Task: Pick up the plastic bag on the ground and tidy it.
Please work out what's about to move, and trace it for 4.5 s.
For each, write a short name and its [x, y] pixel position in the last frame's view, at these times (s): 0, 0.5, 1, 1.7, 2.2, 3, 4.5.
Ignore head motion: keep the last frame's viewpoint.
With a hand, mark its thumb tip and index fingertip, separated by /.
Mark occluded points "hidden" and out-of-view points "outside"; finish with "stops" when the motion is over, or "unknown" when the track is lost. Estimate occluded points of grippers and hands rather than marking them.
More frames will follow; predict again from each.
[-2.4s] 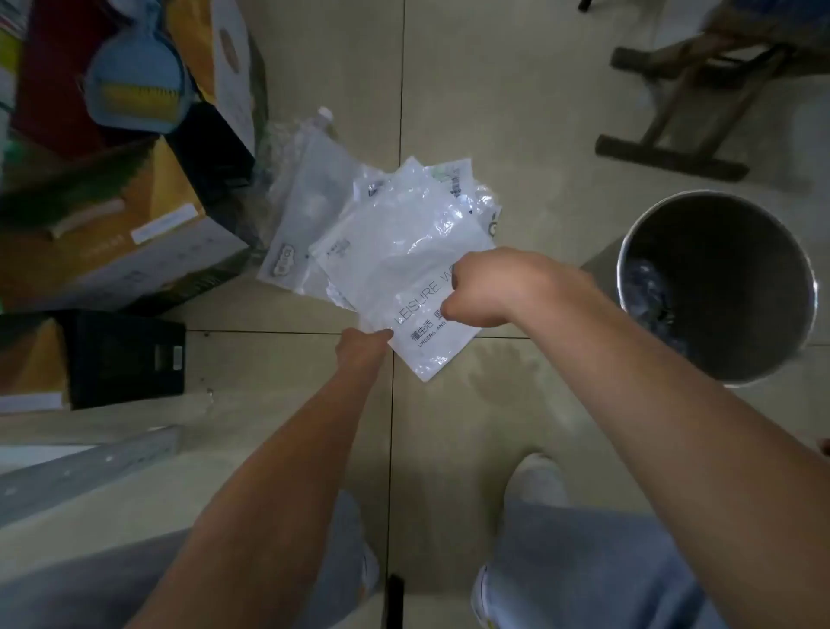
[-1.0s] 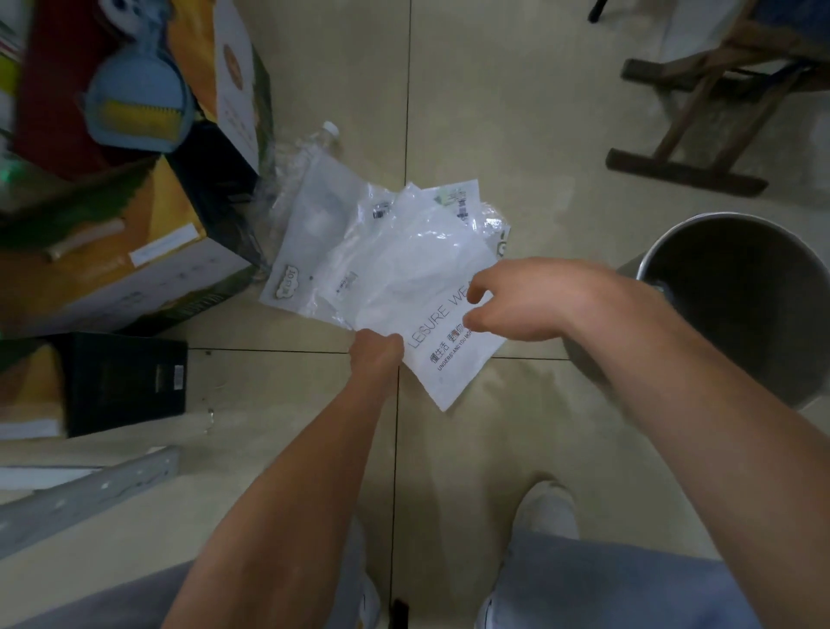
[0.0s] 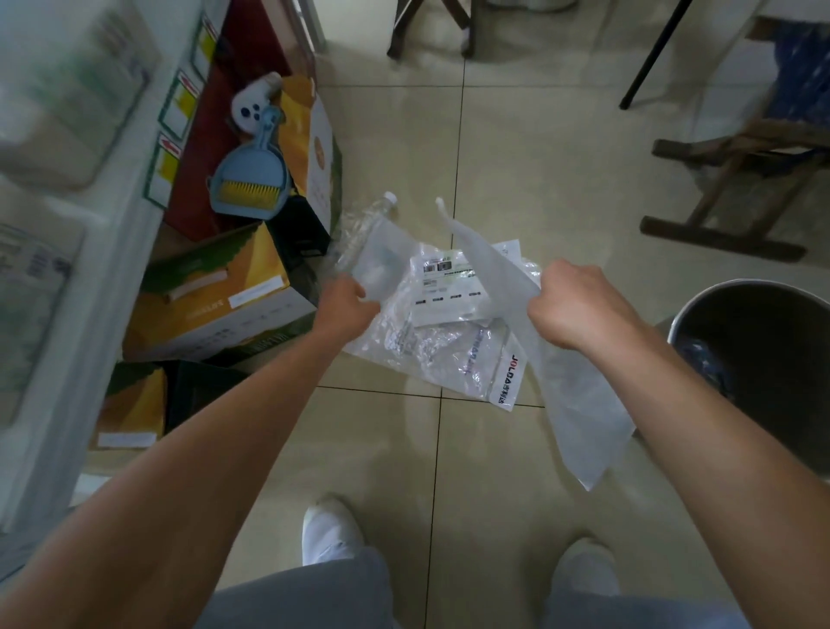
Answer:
frosted white LEISURE WEAR bag: [551, 348] [529, 346] [549, 368] [548, 372] [615, 372] [600, 343] [558, 290]
white bag with green print and QR code: [456, 285] [456, 285] [456, 285] [456, 285] [499, 301] [510, 295] [587, 318]
translucent bag with cloud logo: [383, 285] [375, 289] [430, 377] [438, 378] stops
left hand: [374, 304]/[364, 304] [375, 288]/[334, 262] [374, 322]/[370, 324] [405, 339]/[369, 292] [510, 367]/[478, 311] [486, 292]/[474, 314] [464, 356]/[442, 348]
right hand: [553, 301]/[553, 303] [542, 312]/[539, 313] [527, 317]/[520, 314] [555, 325]/[546, 303] [585, 325]/[583, 321] [598, 294]/[589, 296] [603, 292]/[583, 275]

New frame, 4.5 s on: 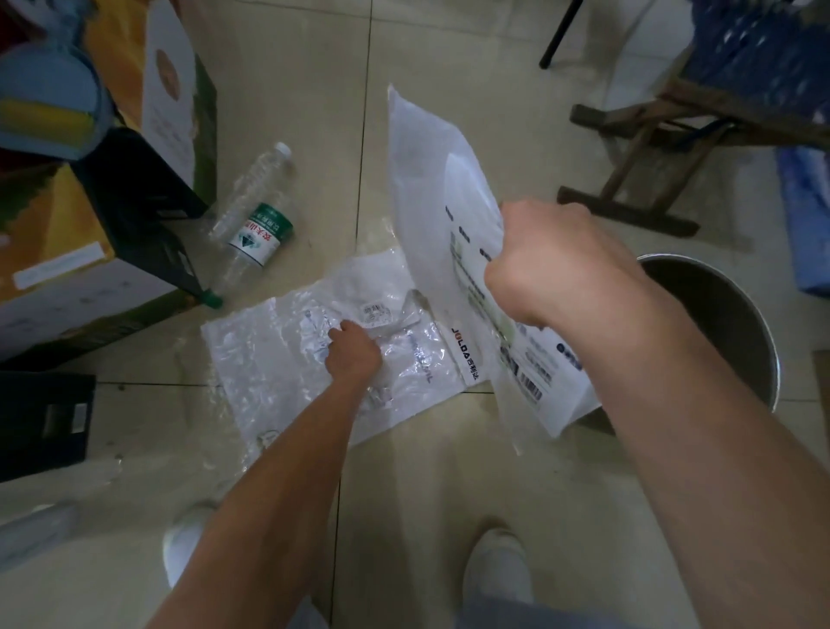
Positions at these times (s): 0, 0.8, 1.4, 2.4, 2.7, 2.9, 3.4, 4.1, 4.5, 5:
frosted white LEISURE WEAR bag: [467, 266] [456, 260] [500, 294] [515, 292] [498, 285] [500, 298] [496, 317] [501, 305] [497, 281] [434, 270]
white bag with green print and QR code: [499, 305] [479, 358] [513, 352] [528, 336] [500, 340] [486, 342] [489, 355] [503, 334] [524, 317] [538, 430]
small clear bag with barcode sticker: [386, 331] [431, 211] [460, 231] [460, 229] [489, 248] hidden hidden hidden hidden hidden
small frosted white bag: [376, 285] [376, 285] [376, 285] [427, 235] [459, 274] [461, 277] [460, 269] [455, 262] [456, 231] hidden
clear JILDA plastic bag: [402, 361] [402, 361] [402, 361] [402, 361] [402, 361] [402, 361] [402, 361] [369, 323] [376, 284] outside
translucent bag with cloud logo: [279, 370] [279, 370] [279, 370] [279, 370] [279, 370] [279, 370] [279, 370] [280, 323] [235, 316] hidden
left hand: [372, 342]/[347, 332] [459, 283]/[457, 291] [427, 297]/[418, 306] [422, 201]/[397, 163] [467, 237]/[472, 201] [451, 263]/[480, 229] [389, 375]/[362, 312] [348, 369]/[357, 353] [325, 310]/[328, 305] [386, 220]/[405, 176]
right hand: [520, 269]/[497, 246] [451, 215]/[456, 234] [517, 273]/[515, 250] [516, 242]/[506, 241] [461, 184]/[484, 218] [478, 228]/[496, 229] [504, 265]/[511, 251] [502, 241]/[505, 231] [515, 234]/[509, 230] [431, 216]/[420, 194]

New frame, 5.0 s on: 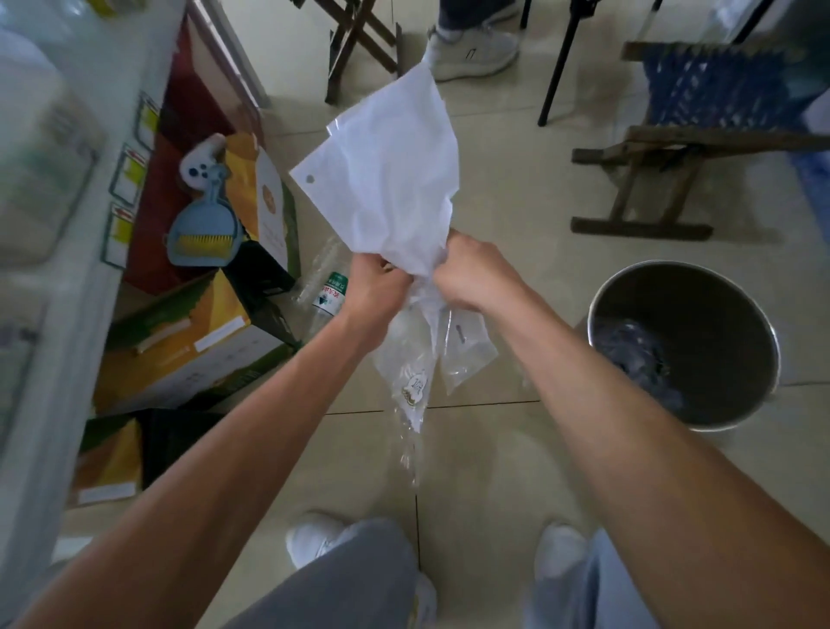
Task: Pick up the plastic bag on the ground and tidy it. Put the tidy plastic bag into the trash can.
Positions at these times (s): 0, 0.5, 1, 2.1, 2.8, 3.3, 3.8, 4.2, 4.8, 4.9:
frosted white LEISURE WEAR bag: [454, 298] [529, 284] [763, 314] [762, 347] [712, 341] [687, 334] [687, 328] [698, 289] [644, 346] [634, 346]
clear JILDA plastic bag: [389, 188] hidden outside [684, 351] [649, 339] [623, 344] [615, 347] [635, 348] [572, 374] [564, 375]
translucent bag with cloud logo: [405, 350] [483, 367] outside [671, 423] [653, 408] [638, 401] [636, 407] [666, 400] [599, 429] [591, 428]
left hand: [419, 272]/[426, 245] [505, 248]/[524, 231] [829, 282]/outside [721, 283]/[734, 270] [704, 248]/[685, 233] [707, 238]/[681, 222] [704, 229]/[680, 212] [717, 223]/[690, 205] [678, 208]/[647, 186] [679, 204]/[648, 185]
right hand: [445, 265]/[439, 252] [494, 182]/[490, 179] outside/[821, 208] [704, 353]/[678, 345] [636, 373]/[646, 356] [630, 372]/[630, 363] [618, 378]/[617, 355] [644, 355]/[661, 350] [561, 376]/[576, 360] [557, 372]/[563, 362]

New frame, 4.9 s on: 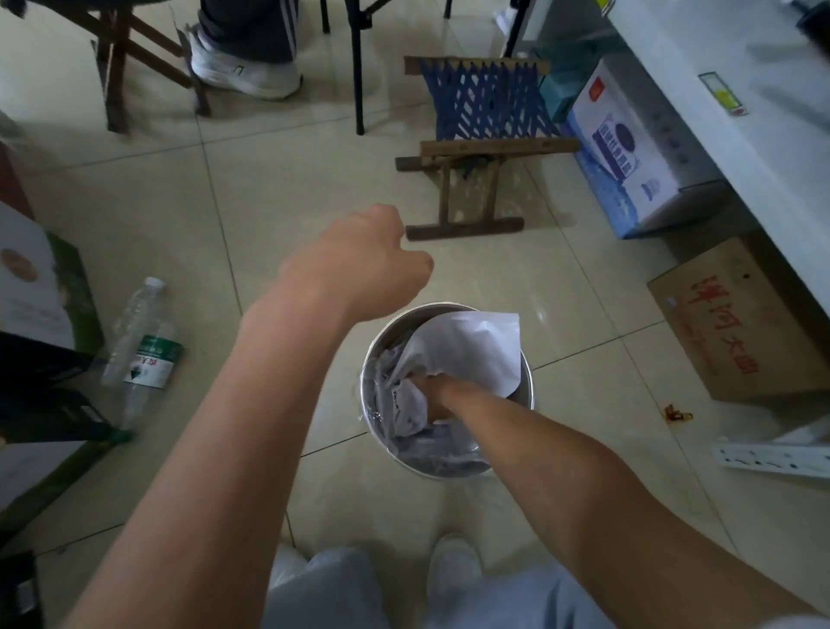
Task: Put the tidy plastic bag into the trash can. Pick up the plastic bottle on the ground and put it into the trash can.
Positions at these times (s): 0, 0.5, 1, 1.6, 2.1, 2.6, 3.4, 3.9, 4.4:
translucent bag with cloud logo: [441, 445] [431, 428] hidden hidden hidden hidden hidden hidden hidden
green-label plastic bottle: [149, 371] [149, 371] [149, 371] [158, 376] [196, 341] [250, 347] [235, 336] [211, 314] [318, 314]
clear bottle with white cap: [131, 331] [131, 331] [131, 331] [131, 331] [131, 331] [131, 331] [144, 338] [183, 326] [362, 400]
left hand: [422, 250]/[402, 226] [350, 295]/[338, 274] [146, 440]/[147, 438] [168, 403]/[143, 394] [203, 368]/[191, 371] [187, 399]/[179, 392] [166, 374]/[140, 373] [167, 378]/[165, 330] [316, 460]/[326, 397]
right hand: [400, 398]/[410, 382] [401, 378]/[423, 367] [259, 357]/[264, 331] [269, 355]/[274, 349] [194, 355]/[254, 345] [209, 347]/[250, 347] [190, 338]/[234, 330] [154, 306]/[208, 308] [283, 294]/[317, 328]

